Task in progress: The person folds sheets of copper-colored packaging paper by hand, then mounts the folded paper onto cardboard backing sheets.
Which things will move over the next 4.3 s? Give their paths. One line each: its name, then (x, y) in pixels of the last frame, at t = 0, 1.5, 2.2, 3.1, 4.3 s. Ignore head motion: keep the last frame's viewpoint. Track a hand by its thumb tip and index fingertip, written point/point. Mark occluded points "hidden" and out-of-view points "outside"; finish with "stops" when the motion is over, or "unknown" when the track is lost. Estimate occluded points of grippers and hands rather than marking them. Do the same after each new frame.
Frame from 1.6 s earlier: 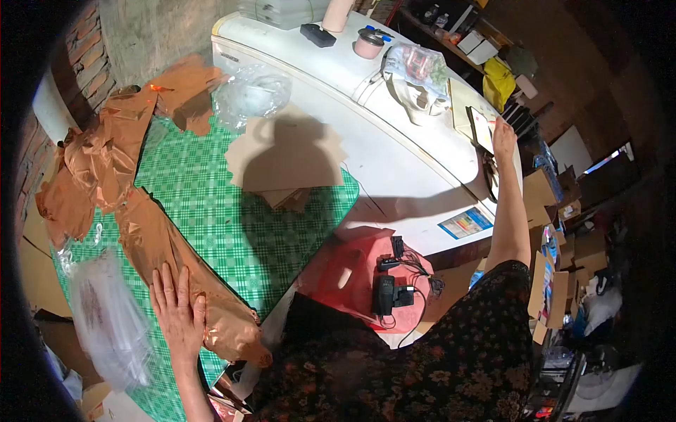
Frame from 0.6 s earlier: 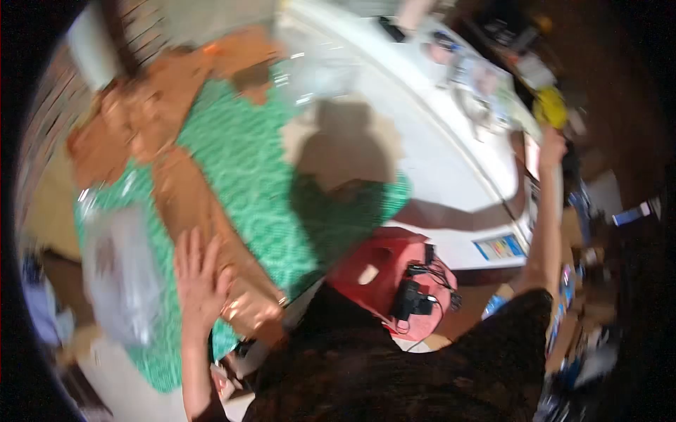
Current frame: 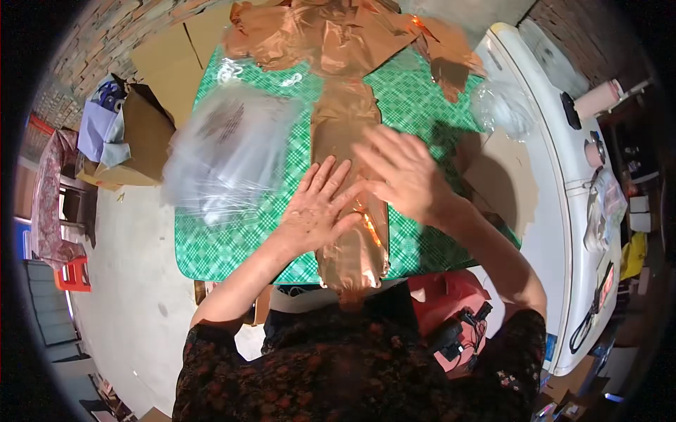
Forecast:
copper foil sheet: (349, 185) (348, 199) (351, 198) hidden (350, 208)
cardboard backing sheet: (496, 174) (496, 174) (496, 174) (492, 173) (351, 135)
right hand: (374, 183)/(364, 146) (384, 288)/(376, 248) (387, 277)/(372, 249) (473, 174)/(483, 169) (316, 147)/(319, 136)

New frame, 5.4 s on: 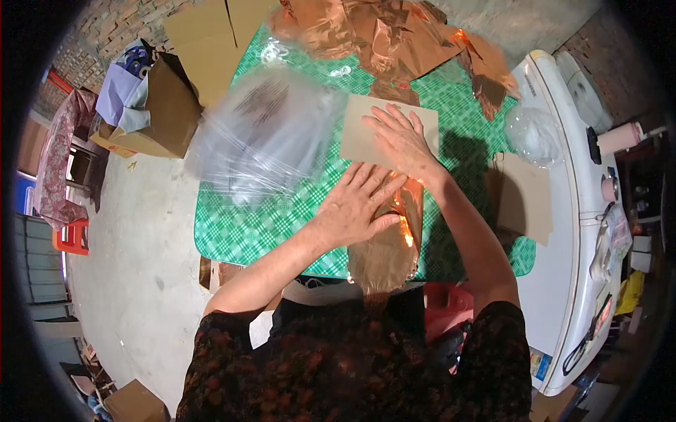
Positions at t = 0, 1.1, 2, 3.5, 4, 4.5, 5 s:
copper foil sheet: (389, 206) (385, 216) (380, 210) (414, 153) (401, 121) (395, 128) (403, 128)
left hand: (398, 217)/(403, 174) (390, 163)/(397, 136) (395, 152)/(400, 130) (396, 148)/(400, 125) (383, 103)/(386, 113) (385, 108)/(389, 125) (375, 173)/(378, 153)
right hand: (377, 138)/(369, 118) (412, 166)/(404, 145) (378, 240)/(368, 202) (441, 150)/(430, 153) (422, 68)/(406, 71) (429, 116)/(419, 128) (421, 166)/(422, 160)

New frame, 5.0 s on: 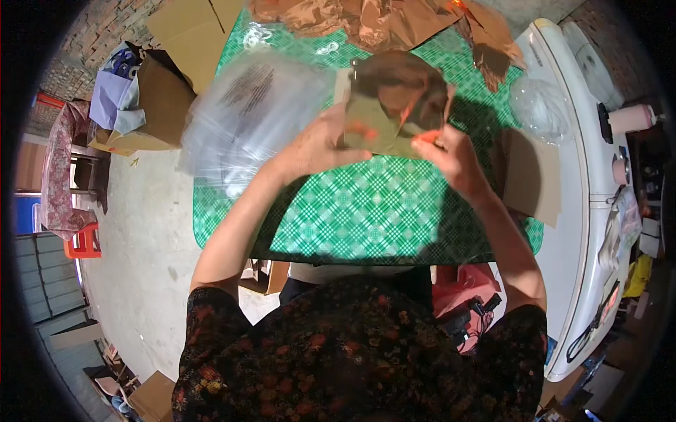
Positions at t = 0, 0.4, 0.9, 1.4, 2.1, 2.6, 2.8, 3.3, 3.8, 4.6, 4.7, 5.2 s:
copper foil sheet: (395, 105) (376, 214) (378, 224) (385, 216) (397, 110) (391, 105) (391, 104) (390, 105) (389, 100) (390, 108) stops
cardboard backing sheet: (343, 90) (343, 90) (343, 90) (343, 90) (343, 90) (343, 90) (343, 90) (343, 90) (343, 90) (343, 90) (343, 90) (386, 113)
left hand: (367, 156)/(370, 134) (349, 169)/(364, 150) (346, 179)/(362, 158) (347, 164)/(367, 148) (360, 119)/(354, 123) (364, 120)/(356, 87) (390, 147)/(389, 103) (396, 155)/(396, 115) (393, 149)/(399, 118) unknown
right hand: (417, 146)/(418, 139) (417, 180)/(412, 158) (416, 184)/(408, 166) (420, 167)/(413, 157) (411, 135)/(417, 139) (409, 131)/(417, 138) (410, 130)/(416, 137) (414, 138)/(426, 120) (403, 155)/(419, 115) (385, 73)/(401, 53) (381, 73)/(401, 57) (384, 69)/(393, 68)

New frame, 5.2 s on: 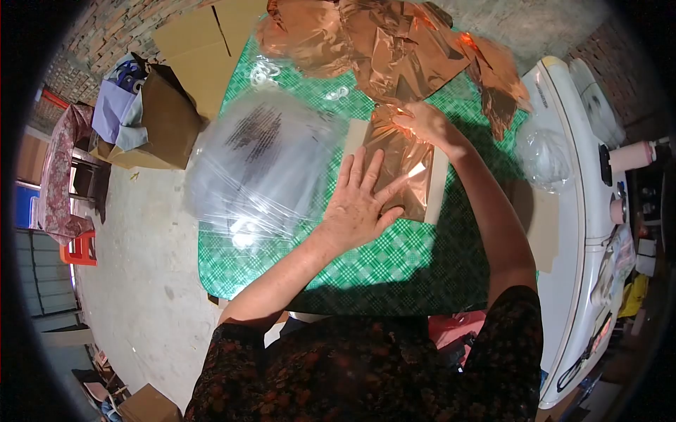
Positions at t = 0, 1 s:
copper foil sheet: (400, 162) (386, 170)
cardboard backing sheet: (395, 171) (407, 187)
right hand: (394, 119)/(402, 116) (406, 195)/(408, 188)

